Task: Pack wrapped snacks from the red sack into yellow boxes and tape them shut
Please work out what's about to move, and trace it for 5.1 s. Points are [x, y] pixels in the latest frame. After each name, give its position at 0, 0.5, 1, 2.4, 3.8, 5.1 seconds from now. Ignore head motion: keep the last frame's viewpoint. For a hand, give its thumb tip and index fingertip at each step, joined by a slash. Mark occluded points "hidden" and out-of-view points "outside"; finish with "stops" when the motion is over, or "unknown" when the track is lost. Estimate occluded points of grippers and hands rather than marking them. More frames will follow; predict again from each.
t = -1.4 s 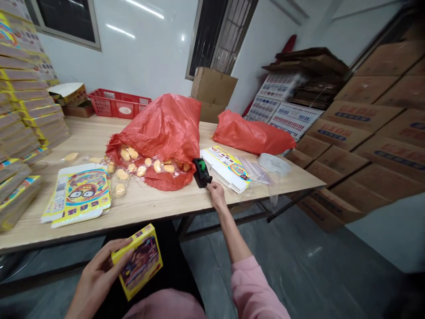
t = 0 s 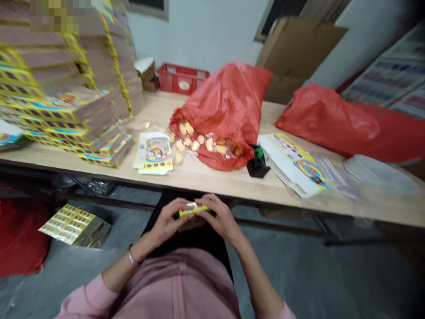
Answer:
yellow snack box: [193, 214] [100, 129] [64, 88] [91, 91] stops
yellow snack box: [155, 151] [155, 151] [155, 151] [191, 222] [195, 233] [196, 238]
left hand: [192, 216]/[192, 209] [77, 149]/[80, 125] [57, 121]/[57, 94] [193, 228]/[189, 196] [190, 212]/[189, 208] [198, 210]/[200, 210]
right hand: [199, 212]/[195, 202] [182, 178]/[176, 160] [163, 159]/[170, 155] [195, 212]/[201, 203] [214, 214]/[213, 216] [213, 213]/[208, 212]

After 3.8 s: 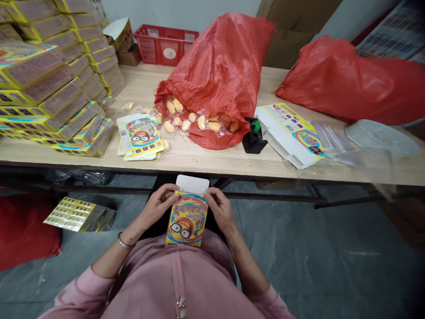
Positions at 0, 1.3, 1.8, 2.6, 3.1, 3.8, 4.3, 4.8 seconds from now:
yellow snack box: [187, 215] [189, 219] [189, 221] [189, 220] [186, 186] [184, 198] [185, 189] [191, 190]
left hand: [180, 196]/[180, 192] [188, 193]/[191, 193] [185, 196]/[191, 195] [183, 199]/[183, 200] [175, 183]/[174, 174] [180, 187]/[180, 182] [182, 197]/[187, 192] [183, 200]/[187, 194]
right hand: [205, 195]/[205, 197] [203, 195]/[199, 193] [203, 206]/[198, 198] [213, 191]/[208, 186] [261, 130]/[259, 136] [248, 157]/[248, 162] [191, 187]/[191, 195] [192, 189]/[190, 209]

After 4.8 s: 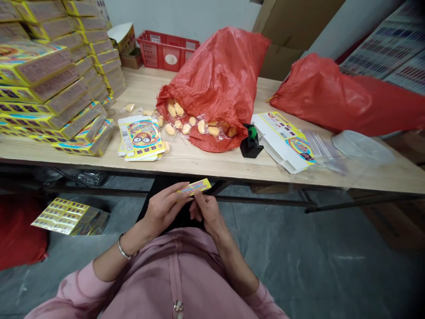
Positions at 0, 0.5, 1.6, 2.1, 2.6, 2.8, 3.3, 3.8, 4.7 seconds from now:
yellow snack box: [195, 190] [184, 211] [169, 199] [165, 200] [171, 196] [170, 199] [181, 207] stops
clear-wrapped yellow snacks: hidden hidden hidden [219, 126] [215, 144] [221, 146] [187, 180] [196, 177] [194, 181]
left hand: [185, 200]/[190, 195] [170, 187]/[179, 178] [164, 203]/[164, 194] [161, 202]/[162, 195] [170, 195]/[171, 186] [172, 195]/[172, 187] [183, 198]/[184, 191] [186, 198]/[185, 190] [187, 200]/[186, 190]
right hand: [194, 189]/[190, 210] [195, 189]/[194, 179] [195, 118]/[201, 110] [214, 129]/[218, 119] [217, 149]/[214, 145] [220, 143]/[226, 141] [196, 186]/[190, 187] [198, 178]/[199, 172] [194, 183]/[198, 187]

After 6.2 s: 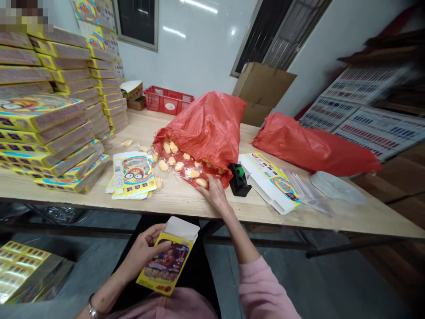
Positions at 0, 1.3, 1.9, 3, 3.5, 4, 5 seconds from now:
yellow snack box: [167, 260] [165, 260] [168, 258] [168, 257] [171, 258] [178, 262] [178, 278]
clear-wrapped yellow snacks: [201, 183] [180, 227] [194, 220] hidden hidden hidden hidden
left hand: [170, 244]/[170, 230] [170, 239]/[170, 225] [172, 246]/[172, 228] [175, 254]/[173, 232] [177, 249]/[173, 228] [176, 246]/[168, 226] [175, 240]/[173, 246]
right hand: [201, 186]/[204, 177] [185, 234]/[172, 222] [185, 224]/[182, 208] [181, 241]/[174, 235] [179, 245]/[174, 230] [195, 247]/[203, 228] [196, 248]/[191, 249]

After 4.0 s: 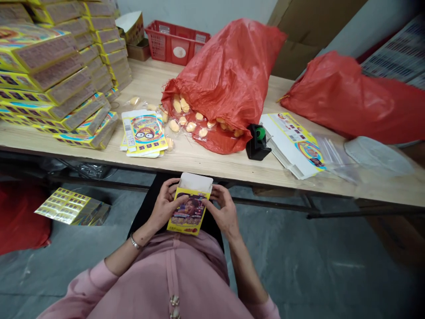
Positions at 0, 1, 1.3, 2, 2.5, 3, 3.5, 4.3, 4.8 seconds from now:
yellow snack box: [189, 208] [189, 219] [189, 219] [188, 219] [191, 219] [188, 222] [182, 196] [192, 195] [194, 192]
left hand: [188, 196]/[180, 181] [186, 192]/[184, 196] [189, 195]/[192, 191] [188, 195]/[191, 196] [187, 202]/[194, 196] [189, 207]/[192, 202] [183, 194]/[182, 184] [193, 192]/[191, 183] [193, 202]/[197, 189]
right hand: [205, 198]/[213, 184] [205, 199]/[201, 200] [203, 197]/[201, 195] [202, 197]/[199, 200] [203, 209]/[200, 206] [203, 213]/[199, 208] [265, 137]/[264, 145] [243, 168]/[241, 173] [200, 191]/[197, 198]

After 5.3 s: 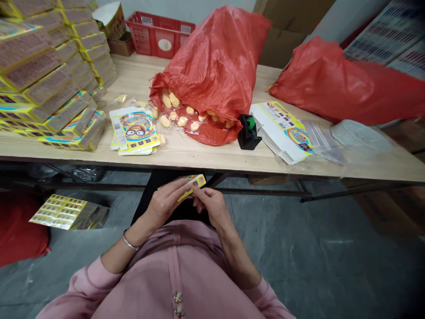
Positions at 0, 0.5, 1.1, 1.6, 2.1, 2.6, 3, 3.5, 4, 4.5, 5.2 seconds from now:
yellow snack box: [189, 189] [181, 198] [31, 66] outside stops
yellow snack box: [135, 128] [135, 128] [135, 128] [135, 128] [134, 123] [170, 186] [182, 200] [196, 193] [193, 192] [193, 205] [190, 212]
left hand: [187, 198]/[193, 186] [179, 189]/[178, 178] unknown
right hand: [194, 187]/[193, 198] [186, 193]/[194, 188] [47, 64]/outside [80, 83]/[74, 68] [143, 120]/[154, 126] [175, 167]/[185, 161] [190, 187]/[194, 173] [202, 188]/[216, 175] [204, 186]/[216, 169] [207, 196]/[209, 184] [204, 190]/[204, 183]

